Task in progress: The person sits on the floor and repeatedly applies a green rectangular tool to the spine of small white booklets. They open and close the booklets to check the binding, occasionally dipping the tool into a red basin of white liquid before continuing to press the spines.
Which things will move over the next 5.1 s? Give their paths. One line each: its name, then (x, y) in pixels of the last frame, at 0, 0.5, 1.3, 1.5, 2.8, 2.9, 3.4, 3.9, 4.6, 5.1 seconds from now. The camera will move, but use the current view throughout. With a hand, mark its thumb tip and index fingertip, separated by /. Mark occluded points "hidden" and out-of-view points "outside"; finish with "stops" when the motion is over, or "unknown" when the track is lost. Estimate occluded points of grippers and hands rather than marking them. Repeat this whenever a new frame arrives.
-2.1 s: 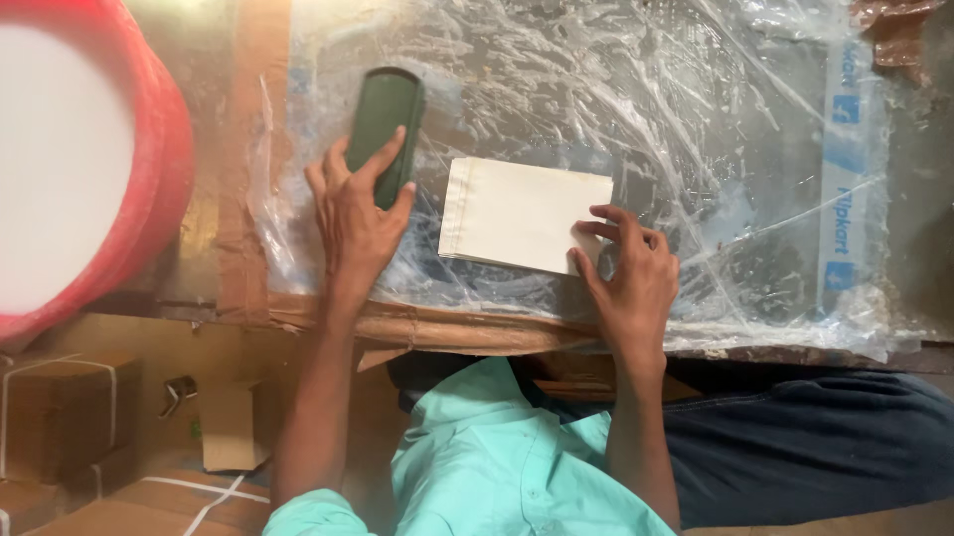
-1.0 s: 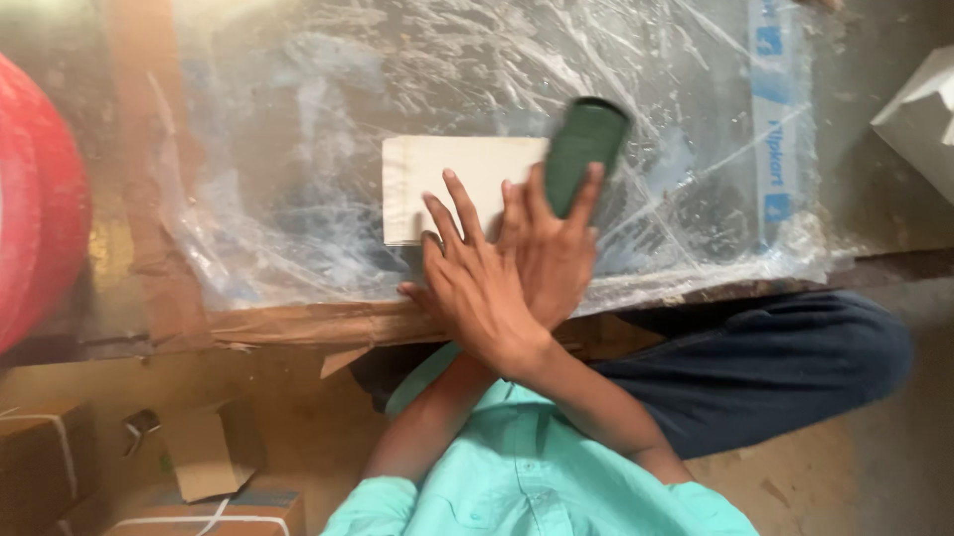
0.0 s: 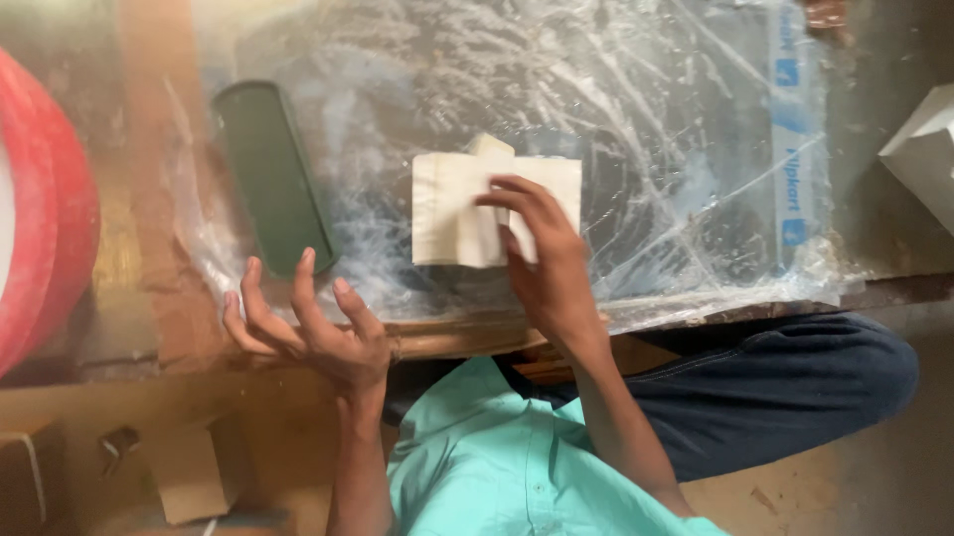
green rectangular brush tool: (273, 179) (273, 179) (273, 179) (273, 179) (519, 184) (441, 184) (556, 189) (337, 136) (303, 196) (303, 196)
white paper sheet: (499, 201) (499, 197) (543, 200) (542, 200) hidden hidden hidden hidden hidden hidden
left hand: (338, 279)/(314, 256) (330, 283)/(308, 262) (341, 282)/(317, 260) (342, 281)/(320, 260) (523, 235)/(539, 152) (467, 226)/(475, 139) (578, 242)/(589, 177) (393, 188)/(343, 130) (417, 277)/(421, 258) (356, 298)/(322, 273)
right hand: (501, 231)/(481, 198) (496, 215)/(498, 175) (506, 242)/(527, 196) (514, 218)/(540, 182) (558, 242)/(586, 163) (558, 255)/(593, 168) (432, 343)/(455, 271) (539, 264)/(595, 209) (512, 240)/(491, 212) (508, 228)/(507, 191)

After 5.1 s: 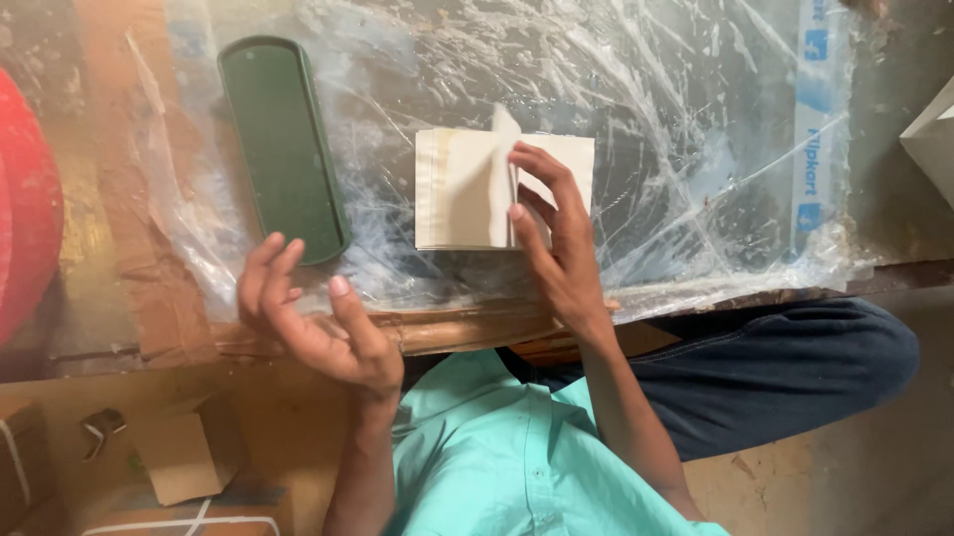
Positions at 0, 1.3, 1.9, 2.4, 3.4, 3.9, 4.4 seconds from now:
green rectangular brush tool: (283, 150) (283, 150) (205, 71) (254, 96) (650, 167) (299, 95) (277, 115)
white paper sheet: hidden (490, 184) (490, 184) (490, 184) (490, 184) (490, 184) (510, 174)
left hand: (339, 279)/(297, 249) (363, 277)/(358, 239) (286, 115)/(225, 39) (306, 148)/(273, 66) (629, 218)/(669, 151) (337, 158)/(325, 100) (354, 245)/(382, 208)
right hand: (514, 204)/(514, 161) (579, 127)/(535, 85) (545, 247)/(546, 196) (543, 238)/(551, 180) (419, 289)/(456, 234) (548, 243)/(577, 196) (520, 211)/(478, 183)

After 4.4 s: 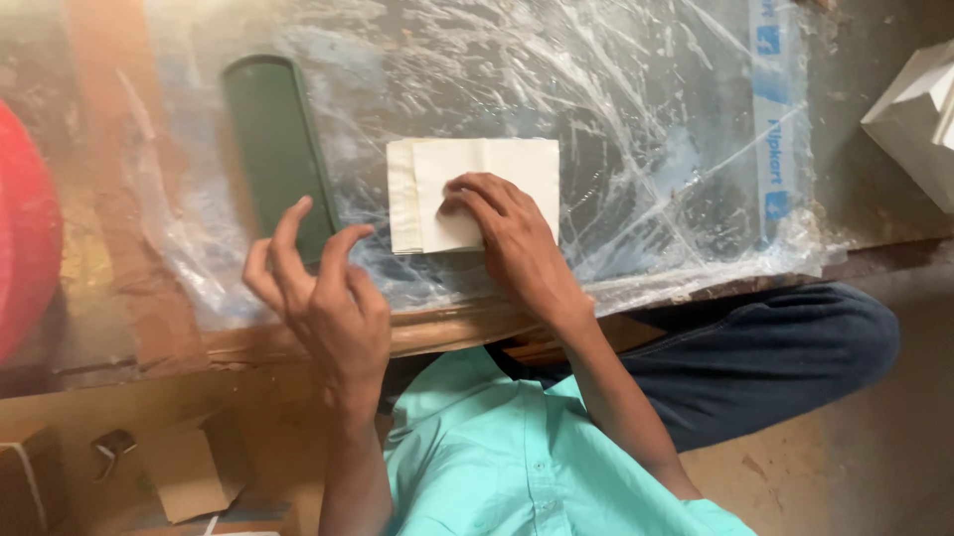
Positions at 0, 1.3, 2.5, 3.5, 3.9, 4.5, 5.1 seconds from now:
white paper sheet: (484, 194) (466, 189) (563, 234) (549, 236) (555, 239) (546, 223) (547, 214)
left hand: (345, 270)/(368, 235) (348, 288)/(363, 252) (536, 234)/(542, 226) (534, 232)/(528, 235) (549, 238)/(541, 235) (534, 228)/(528, 231) (515, 224)/(495, 183)
right hand: (499, 227)/(456, 204) (426, 207)/(483, 161) (570, 239)/(554, 171) (565, 262)/(536, 170) (557, 259)/(525, 168) (568, 218)/(502, 209) (599, 225)/(549, 170)

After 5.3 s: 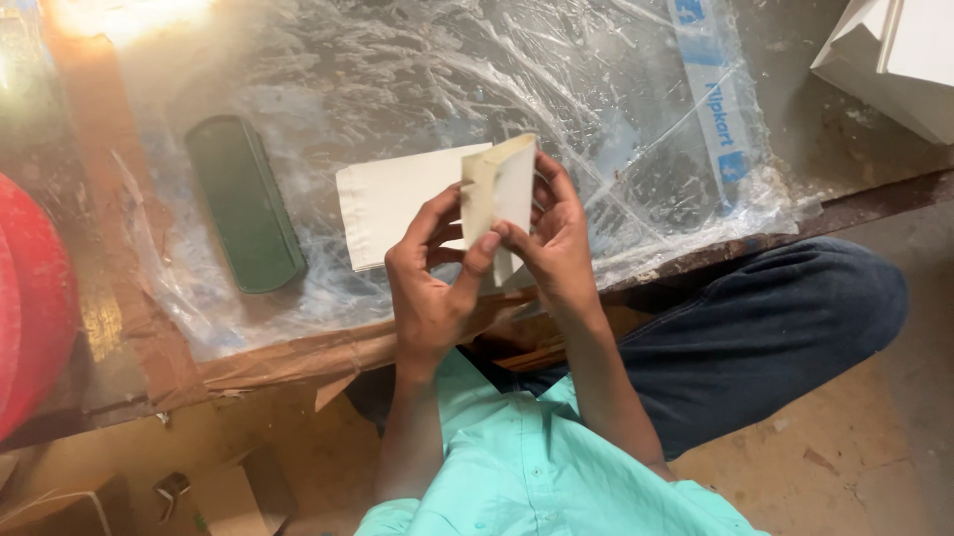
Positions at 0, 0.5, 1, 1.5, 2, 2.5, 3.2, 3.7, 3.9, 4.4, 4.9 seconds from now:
white paper sheet: (504, 201) (554, 214) (561, 205) (558, 205) (565, 192) (552, 192) (546, 188) (547, 182) stops
left hand: (494, 230)/(471, 181) (515, 248)/(487, 186) (506, 235)/(482, 188) (507, 248)/(518, 251) (533, 249)/(531, 235) (523, 236)/(526, 229) (519, 227)/(523, 217) (535, 232)/(525, 214) (529, 230)/(521, 212) (525, 229)/(516, 213) (514, 226)/(512, 207)
right hand: (492, 225)/(520, 152) (528, 197)/(541, 180) (550, 192)/(549, 177) (579, 175)/(552, 170) (603, 164)/(560, 162) (583, 157)/(546, 154) (569, 165)/(532, 170) (573, 164)/(537, 164) (570, 165)/(534, 164) (570, 169)/(536, 164) (576, 160)/(538, 154)

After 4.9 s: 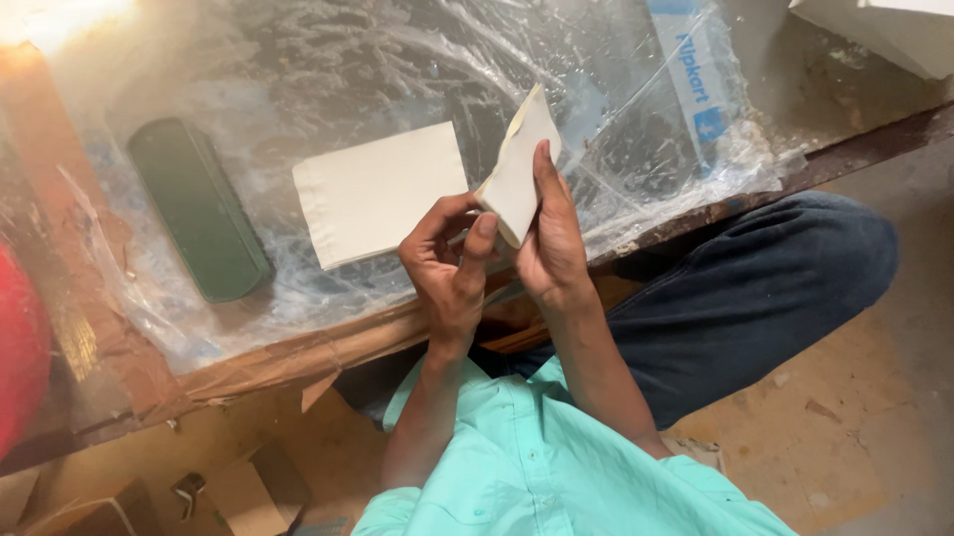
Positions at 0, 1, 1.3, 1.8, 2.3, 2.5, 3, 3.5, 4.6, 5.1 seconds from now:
white paper sheet: (519, 167) (497, 177) (480, 204) (485, 185) (446, 193) (422, 208) (479, 190) (474, 212) (457, 201) (479, 186)
left hand: (490, 218)/(488, 198) (475, 210)/(467, 199) (439, 205)/(446, 223) (444, 187)/(454, 191) (438, 213)/(442, 208) (422, 201)/(438, 194) (449, 192)/(456, 187) (447, 203)/(454, 201) (468, 223)/(450, 197) (475, 224)/(478, 209)
right hand: (551, 144)/(514, 142) (486, 191)/(524, 135) (475, 215)/(493, 157) (468, 219)/(535, 124) (443, 251)/(448, 138) (432, 254)/(429, 170) (465, 231)/(473, 129) (464, 224)/(444, 152) (471, 204)/(434, 126) (483, 183)/(462, 98)

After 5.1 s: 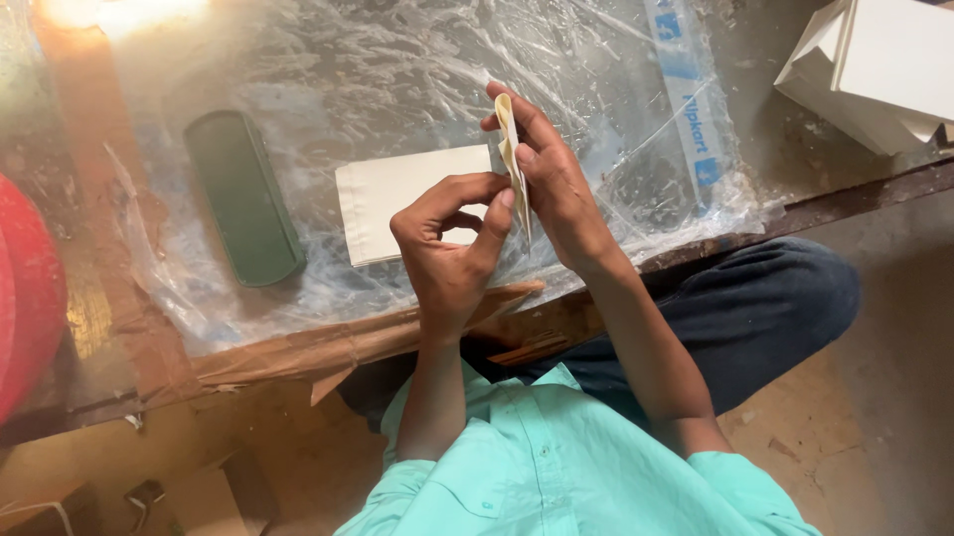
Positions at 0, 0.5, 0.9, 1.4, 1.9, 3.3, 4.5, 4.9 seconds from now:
white paper sheet: (511, 164) (508, 165) (504, 172) (503, 173) (496, 176) (514, 180) (546, 205) hidden
white paper sheet: hidden hidden hidden hidden hidden (430, 193) (351, 313) (414, 300)
left hand: (508, 195)/(509, 183) (501, 193)/(503, 184) (499, 194)/(498, 186) (485, 188)/(486, 180) (478, 194)/(480, 184) (459, 181)/(451, 152) (328, 310)/(236, 274) (375, 295)/(310, 253)
right hand: (522, 156)/(495, 90) (513, 157)/(492, 93) (505, 163)/(488, 102) (498, 166)/(490, 101) (488, 169)/(478, 107) (552, 125)/(542, 120) (548, 168)/(562, 162) (454, 262)/(462, 211)

